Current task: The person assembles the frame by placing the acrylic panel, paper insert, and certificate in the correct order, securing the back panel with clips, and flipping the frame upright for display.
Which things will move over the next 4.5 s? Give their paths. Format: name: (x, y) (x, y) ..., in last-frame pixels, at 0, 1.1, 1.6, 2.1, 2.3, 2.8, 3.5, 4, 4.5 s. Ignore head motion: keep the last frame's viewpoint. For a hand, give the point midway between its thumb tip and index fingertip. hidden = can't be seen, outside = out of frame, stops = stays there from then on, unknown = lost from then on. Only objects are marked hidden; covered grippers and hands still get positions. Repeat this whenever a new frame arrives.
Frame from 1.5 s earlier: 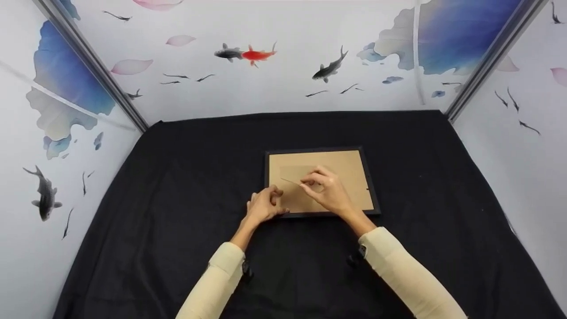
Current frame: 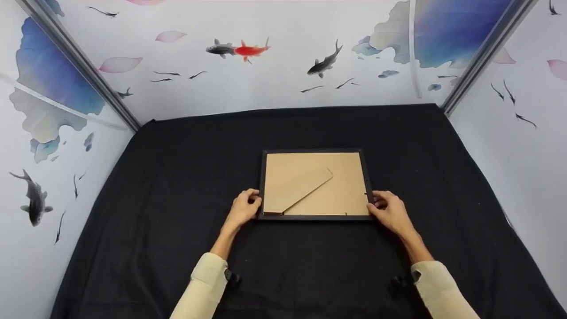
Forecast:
left hand: (264, 196) (273, 183) (274, 184) (275, 183) (276, 183) (276, 183) (277, 182) (292, 164) (293, 163)

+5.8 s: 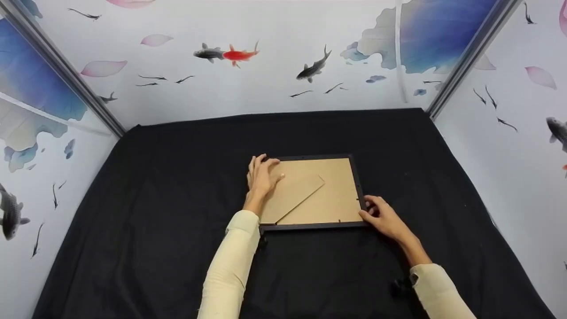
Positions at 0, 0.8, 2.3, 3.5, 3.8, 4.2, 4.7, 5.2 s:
black picture frame with cardboard back and stand: (306, 191) (307, 191) (307, 191) (305, 195) (305, 195) (301, 179) (292, 143) (291, 138)
left hand: (286, 169) (285, 171) (259, 197) (258, 201) (259, 197) (253, 180) (248, 150) (263, 146)
right hand: (365, 206) (365, 207) (288, 205) (305, 181) (315, 180) (332, 166) (357, 142) (365, 145)

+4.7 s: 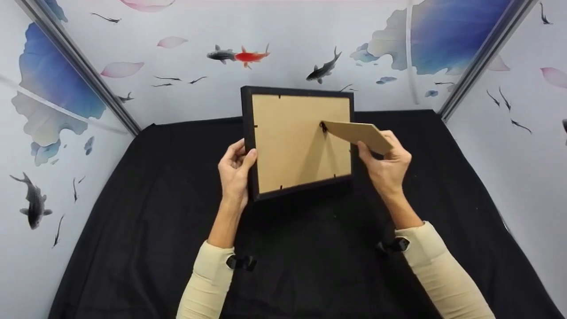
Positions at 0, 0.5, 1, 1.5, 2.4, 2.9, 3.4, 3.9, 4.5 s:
black picture frame with cardboard back and stand: (301, 142) (300, 136) (283, 120) (298, 122) (312, 127) (325, 134) (328, 145) (321, 146) (319, 149)
left hand: (258, 148) (272, 144) (287, 143) (314, 150) (321, 156) (266, 162) (270, 173) stops
right hand: (365, 141) (373, 145) (374, 135) (324, 106) (352, 100) (386, 101) (403, 109) (390, 116) (384, 120)

